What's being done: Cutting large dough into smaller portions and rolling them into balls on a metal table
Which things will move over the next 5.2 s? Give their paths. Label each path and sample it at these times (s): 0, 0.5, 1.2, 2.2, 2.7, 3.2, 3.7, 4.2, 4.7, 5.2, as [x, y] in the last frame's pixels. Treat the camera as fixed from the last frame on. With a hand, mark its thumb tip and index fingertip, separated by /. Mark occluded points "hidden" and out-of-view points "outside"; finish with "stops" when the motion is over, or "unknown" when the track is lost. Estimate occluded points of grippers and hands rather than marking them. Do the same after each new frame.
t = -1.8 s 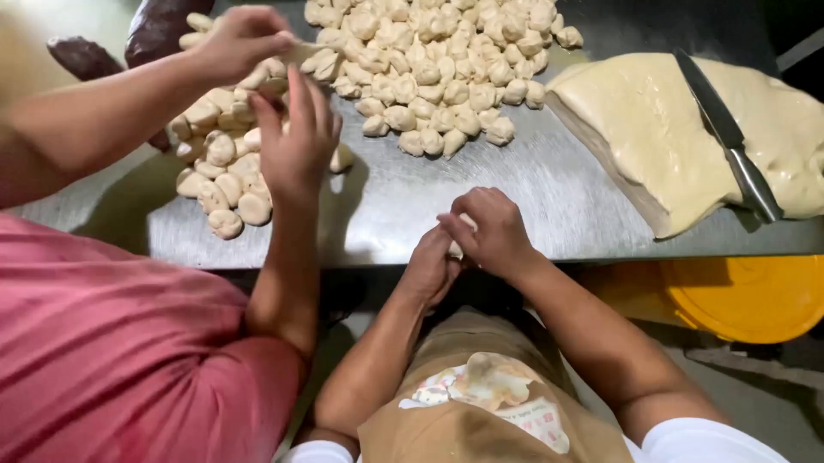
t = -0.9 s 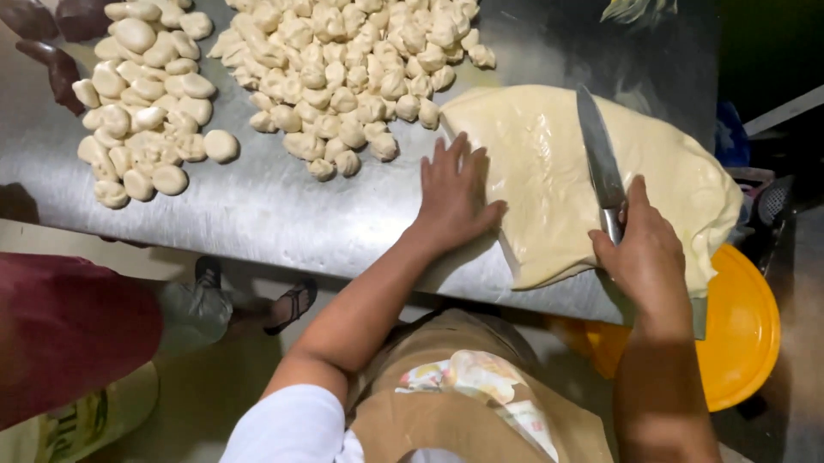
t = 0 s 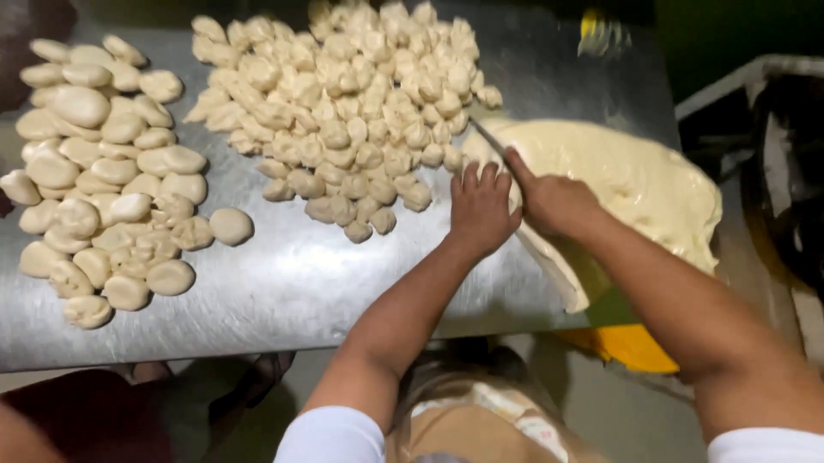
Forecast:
steel kitchen knife: [496, 145] [588, 263] [663, 274] [635, 243] stops
long strip of dough: hidden [534, 242] [424, 281] [417, 276] [427, 302] [401, 296] [340, 312] [337, 325] [382, 314] [377, 314]
left hand: [521, 212]/[505, 186] [497, 226]/[487, 201] [358, 287]/[316, 289] [347, 270]/[328, 262] [540, 251]/[553, 249] [476, 267]/[490, 266] [362, 271]/[383, 230] [367, 285]/[372, 242] [478, 308]/[471, 283] [544, 325]/[550, 292]
right hand: [524, 206]/[510, 154] [656, 332]/[613, 273] [669, 322]/[678, 267] [469, 275]/[497, 235] [523, 286]/[525, 262] [468, 269]/[480, 264] [411, 357]/[427, 356] [398, 394]/[381, 327] [467, 236]/[466, 187] [454, 164]/[476, 141]

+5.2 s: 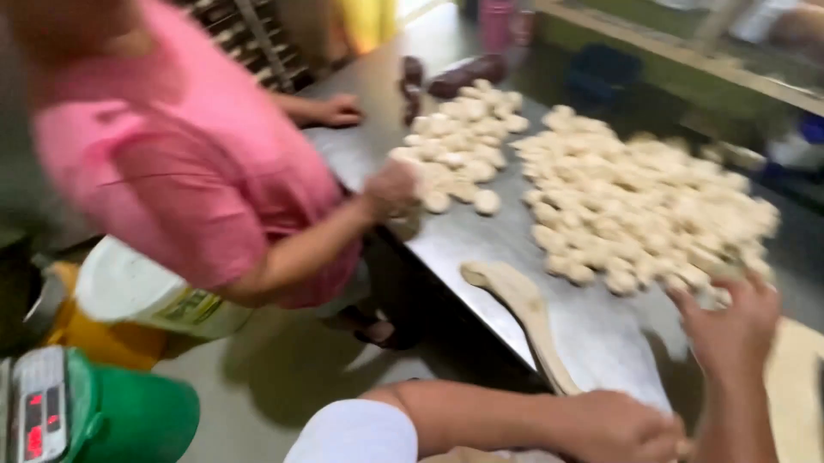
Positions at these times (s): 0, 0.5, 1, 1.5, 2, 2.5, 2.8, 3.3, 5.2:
long strip of dough: [530, 319] [519, 294] [526, 310] [541, 320] [509, 302] [524, 306] [544, 325] [512, 298] hidden
left hand: [668, 449]/[697, 446] [608, 304]/[619, 322] [651, 318]/[658, 322] [632, 357]/[636, 376] [570, 293]/[594, 314] [584, 290]/[602, 312] [645, 415]/[628, 416] [575, 312]/[583, 330] unknown
right hand: [677, 295]/[714, 295] [605, 317]/[618, 299] unknown

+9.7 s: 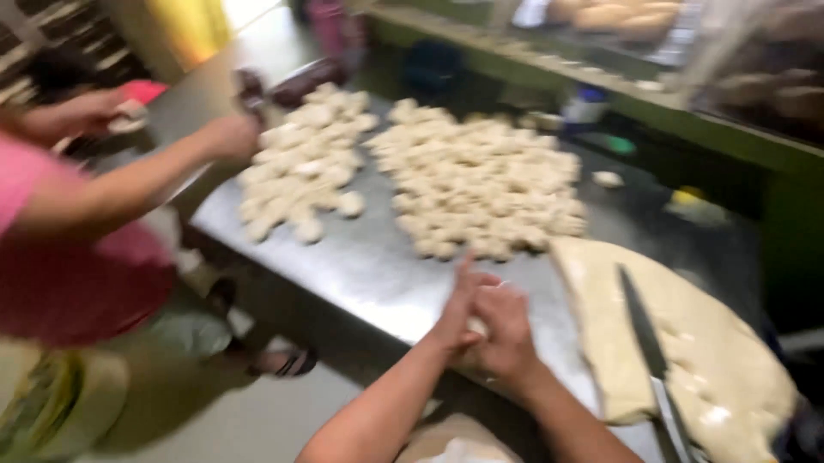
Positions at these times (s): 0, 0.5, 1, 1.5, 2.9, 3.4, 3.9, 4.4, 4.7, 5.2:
steel kitchen knife: [653, 360] [653, 360] [653, 360] [653, 360] [653, 360] [653, 344] [651, 347] [690, 363] [634, 308] [585, 236]
long strip of dough: [474, 331] [455, 358] [430, 330] [468, 331] hidden hidden hidden hidden hidden hidden
left hand: [469, 290]/[477, 267] [471, 301]/[480, 302] [442, 307]/[454, 314] [469, 291]/[488, 294] [435, 314]/[412, 242] [410, 341]/[383, 298] [476, 400]/[445, 351] [559, 383]/[548, 328] [604, 343]/[589, 292] [591, 325]/[585, 284]
right hand: [491, 303]/[490, 294] [469, 289]/[485, 280] [443, 286]/[453, 291] [470, 295]/[480, 300] [485, 383]/[509, 363] [644, 383]/[676, 367] [643, 390]/[662, 346] [672, 398]/[679, 386] [639, 355]/[653, 313] [593, 276]/[596, 239]

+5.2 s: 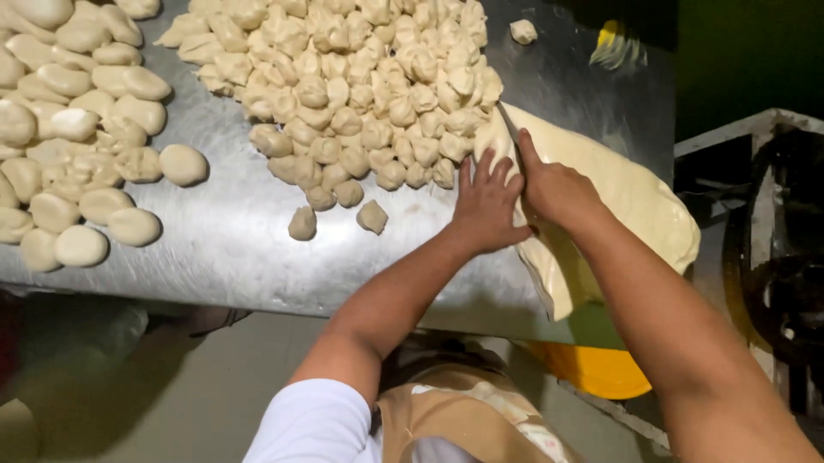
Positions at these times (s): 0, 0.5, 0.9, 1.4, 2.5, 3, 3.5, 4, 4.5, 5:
steel kitchen knife: [512, 135] [620, 337] [677, 300] [616, 210] stops
long strip of dough: hidden [579, 313] [514, 331] [452, 310] [413, 265] [459, 299] [404, 338] [315, 327] [439, 358] [423, 323]
left hand: [527, 233]/[515, 189] [486, 263]/[467, 248] [420, 249]/[382, 239] [416, 288]/[398, 244] [352, 260]/[312, 227] [533, 306]/[536, 270] [500, 287]/[517, 277] [405, 245]/[414, 254] [529, 311]/[516, 278] [519, 307]/[514, 311]
right hand: [528, 187]/[524, 135] [655, 401]/[622, 345] [667, 344]/[666, 290] [462, 274]/[464, 240] [437, 150]/[443, 158] [501, 313]/[507, 278] [500, 287]/[497, 273] [379, 260]/[390, 258] [470, 189]/[475, 150] [453, 169]/[476, 148]

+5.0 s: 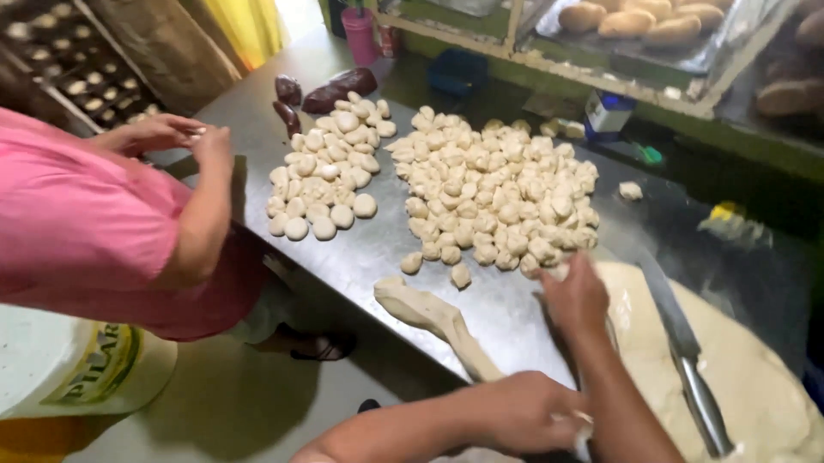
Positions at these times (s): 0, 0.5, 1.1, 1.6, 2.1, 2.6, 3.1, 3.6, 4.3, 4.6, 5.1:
long strip of dough: [451, 328] [387, 305] [411, 272] [411, 272] [397, 295] [378, 302] [441, 320] [420, 315] [412, 302] [406, 284] [447, 275]
small dough piece: hidden [530, 274] [572, 269] stops
left hand: [555, 404]/[548, 408] [481, 342]/[474, 357] [416, 223]/[425, 196] [323, 190]/[324, 188] [417, 340]/[425, 308] [465, 309]/[484, 303] [573, 383]/[589, 378] [530, 315]/[536, 333] [490, 365]/[502, 366] [479, 245]/[503, 262] [486, 238]/[508, 242]
right hand: [533, 271]/[559, 264] [498, 265]/[526, 266] [571, 383]/[609, 261] [686, 341]/[768, 254] [462, 304]/[487, 277] [490, 303]/[496, 281] [566, 242]/[601, 238] [541, 263]/[561, 266] [549, 244]/[593, 241] [490, 278]/[491, 287] [493, 295]/[500, 264]

